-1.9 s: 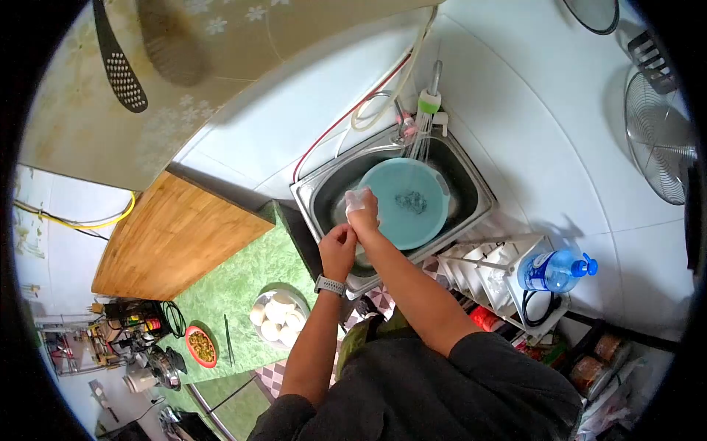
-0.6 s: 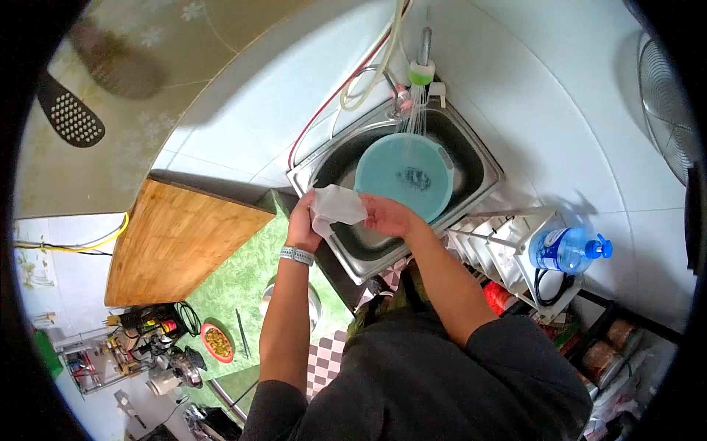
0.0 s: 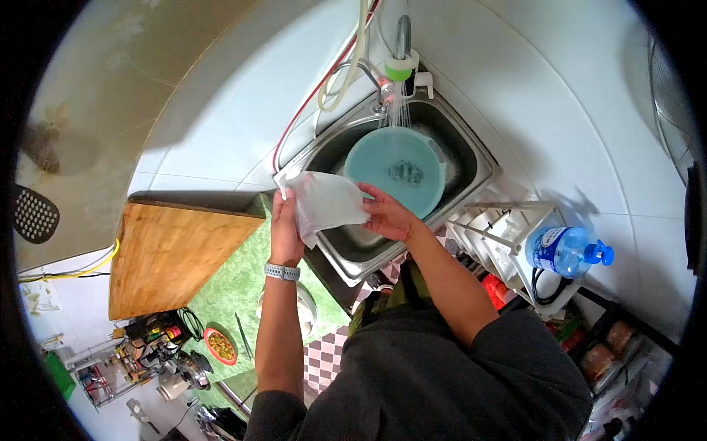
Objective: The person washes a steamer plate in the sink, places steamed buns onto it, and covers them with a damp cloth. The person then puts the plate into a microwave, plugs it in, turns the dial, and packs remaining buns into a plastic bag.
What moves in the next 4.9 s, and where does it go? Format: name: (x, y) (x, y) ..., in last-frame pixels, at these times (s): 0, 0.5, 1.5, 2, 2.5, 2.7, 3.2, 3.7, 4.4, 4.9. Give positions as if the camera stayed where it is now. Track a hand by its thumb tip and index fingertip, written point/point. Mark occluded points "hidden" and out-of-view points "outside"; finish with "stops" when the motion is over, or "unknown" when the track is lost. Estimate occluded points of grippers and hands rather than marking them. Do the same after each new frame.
thin white damp cloth: (327, 202) (318, 229) (323, 229) (332, 214) (317, 209) (320, 210) (344, 216) (353, 227) (315, 231) (305, 219)
left hand: (290, 192)/(299, 183) (303, 218)/(309, 212) (300, 219)/(311, 208) (309, 222)/(305, 209) (290, 214)/(277, 192) (285, 212)/(273, 190) (321, 225)/(316, 209) (331, 235)/(327, 218) (302, 234)/(284, 202) (290, 242)/(270, 192)
right hand: (364, 204)/(354, 190) (429, 121)/(431, 113) (370, 200)/(355, 217) (371, 202)/(367, 190) (366, 207)/(354, 178) (363, 212)/(354, 182) (379, 196)/(375, 183) (397, 201)/(386, 183) (359, 224)/(352, 217) (341, 210)/(336, 192)

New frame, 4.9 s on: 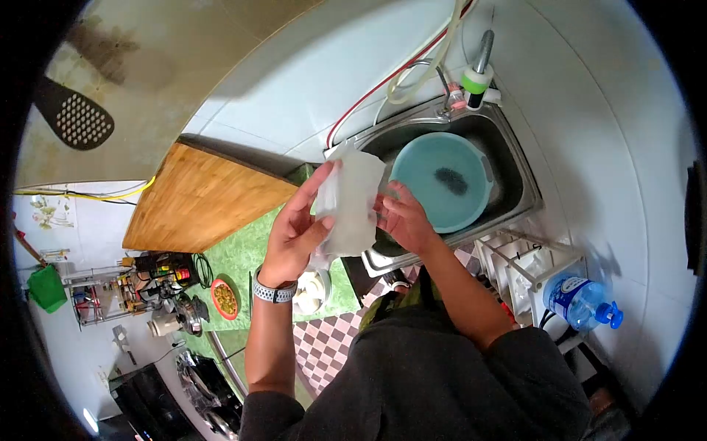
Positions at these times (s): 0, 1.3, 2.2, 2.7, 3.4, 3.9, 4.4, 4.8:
thin white damp cloth: (351, 202) (376, 211) (294, 305) (289, 283) (300, 284) stops
left hand: (334, 220)/(327, 167) (350, 244)/(333, 209) (281, 328)/(265, 306) (277, 305)/(264, 282) (280, 302)/(282, 301) (281, 304)/(280, 301) (264, 280)/(262, 279) (269, 271)/(268, 271)
right hand: (386, 202)/(385, 183) (395, 227)/(391, 174) (301, 316)/(282, 286) (291, 290)/(275, 263) (303, 301)/(301, 268) (308, 302)/(316, 269) (309, 280)/(309, 262) (299, 267)/(303, 263)

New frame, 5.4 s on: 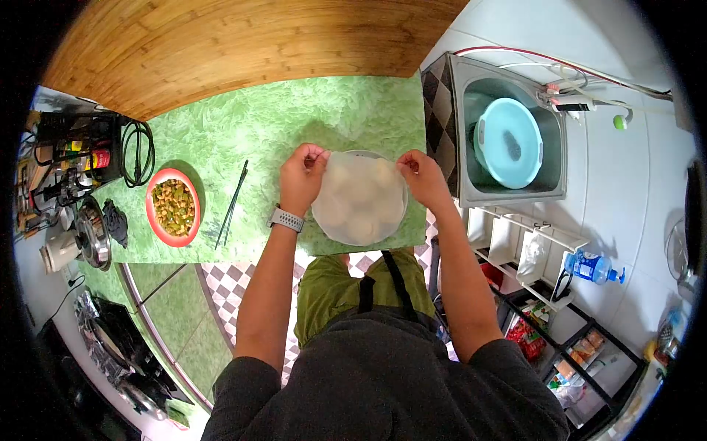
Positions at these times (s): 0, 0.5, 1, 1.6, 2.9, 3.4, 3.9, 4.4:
thin white damp cloth: (359, 197) (359, 197) (361, 195) (346, 202) outside outside outside outside
round steamer plate with buns: (359, 197) (359, 197) (356, 200) (342, 237) outside outside outside outside
left hand: (326, 155)/(323, 156) (320, 154)/(317, 153) (291, 194)/(291, 189) (334, 353)/(331, 348) outside outside outside outside
right hand: (399, 168)/(402, 166) (399, 160)/(400, 156) (406, 200)/(409, 191) (395, 211)/(390, 196) outside (250, 440)/(250, 440) outside outside

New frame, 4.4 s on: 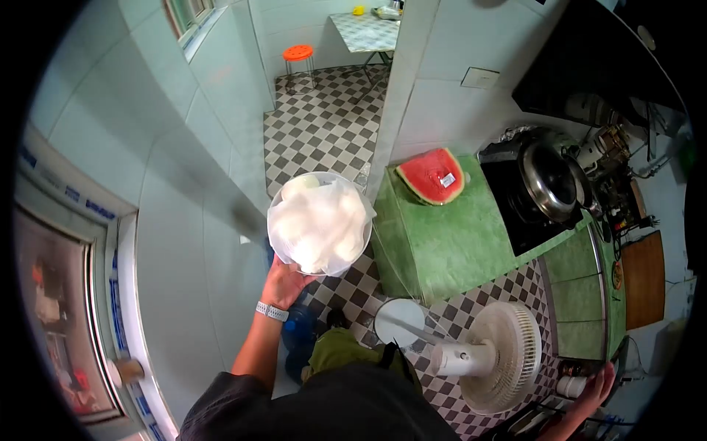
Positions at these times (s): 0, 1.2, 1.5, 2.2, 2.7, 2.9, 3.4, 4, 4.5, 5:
thin white damp cloth: (320, 224) (317, 89) (331, 61) (404, 34) (455, 43) (467, 47) (498, 60) (528, 73) (523, 77) (523, 80)
round steamer plate with buns: (319, 224) (315, 84) (328, 55) (404, 31) (456, 34) (469, 39) (502, 50) (531, 67) (526, 73) (527, 76)
white microwave door with dark window: hidden hidden hidden hidden (557, 100) (557, 100) (557, 100) (557, 100) (559, 99) (551, 87)
left hand: (296, 266)/(296, 238) (296, 97)/(299, 96) (310, 63)/(314, 65) (389, 26)/(392, 32) (441, 27)/(447, 34) (453, 31)/(460, 38) (488, 43)/(493, 50) (529, 58)/(530, 68) (546, 81)/(550, 86) (536, 69)/(542, 72)
right hand: (604, 372)/(610, 363) (321, 56)/(320, 51) (332, 40)/(330, 34) (416, 18)/(417, 17) (469, 31)/(469, 31) (486, 31)/(486, 31) (517, 58)/(517, 60) (534, 75)/(533, 78) (521, 66)/(522, 70) (521, 69)/(521, 72)

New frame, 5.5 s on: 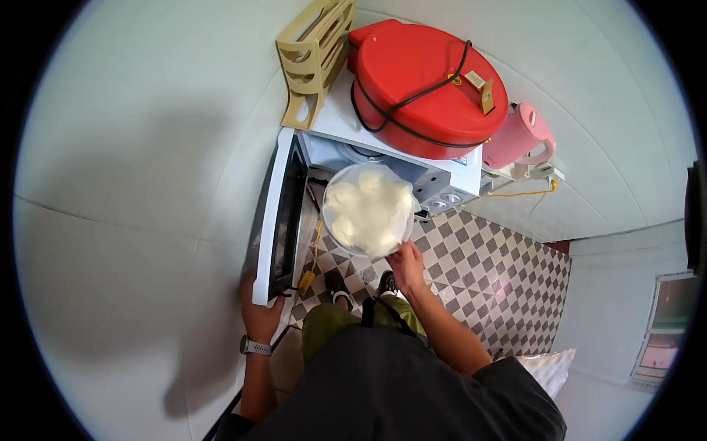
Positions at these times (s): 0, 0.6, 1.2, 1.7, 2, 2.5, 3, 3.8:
thin white damp cloth: (369, 208) (367, 165) (364, 157) hidden hidden hidden hidden hidden
round steamer plate with buns: (368, 211) (368, 168) (363, 160) (365, 158) hidden hidden hidden hidden
white microwave door with dark window: (283, 217) (282, 218) (283, 216) (289, 221) (309, 213) stops
left hand: (281, 296)/(258, 277) (283, 296)/(262, 276) (283, 295)/(262, 276) (281, 296)/(262, 278) (278, 320)/(270, 316) (513, 229)/(507, 234) (563, 174)/(539, 178) (552, 170)/(543, 180)
right hand: (401, 242)/(395, 234) (382, 178)/(375, 184) (376, 167)/(377, 161) (376, 194)/(380, 183) (458, 249)/(455, 237) (530, 230)/(528, 233) (546, 200)/(544, 200) (551, 184)/(548, 184)

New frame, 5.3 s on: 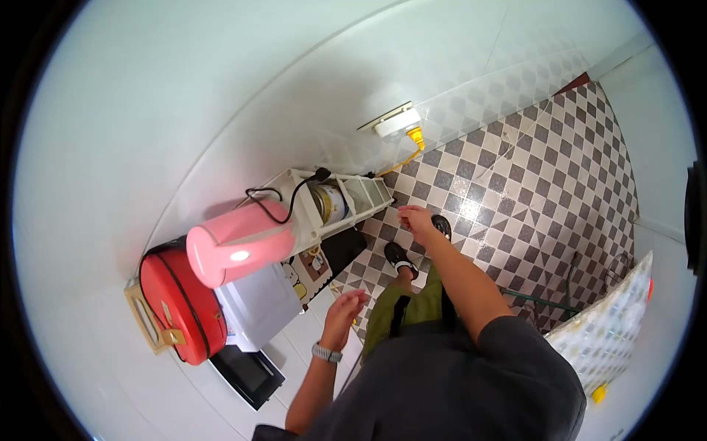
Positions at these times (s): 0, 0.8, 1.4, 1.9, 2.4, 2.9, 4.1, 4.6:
white microwave door with dark window: (247, 375) (247, 375) (247, 375) (247, 375) (247, 375) (247, 375) (247, 375) (231, 372)
black microwave power plug: (370, 175) (374, 175) (392, 166) (403, 167) (405, 165) (398, 151) (390, 148) (390, 148)
left hand: (355, 299)/(362, 292) (367, 299)/(370, 293) (376, 298)/(382, 288) (389, 193)/(389, 189) (408, 173)/(395, 174) (398, 156)/(391, 164) (376, 285)/(372, 272) (233, 410)/(225, 410)
right hand: (398, 212)/(397, 210) (367, 176)/(372, 175) (385, 172)/(397, 163) (395, 173)/(399, 166) (402, 169)/(402, 163) (399, 157)/(404, 152) (393, 156)/(390, 155) (394, 279)/(395, 272)

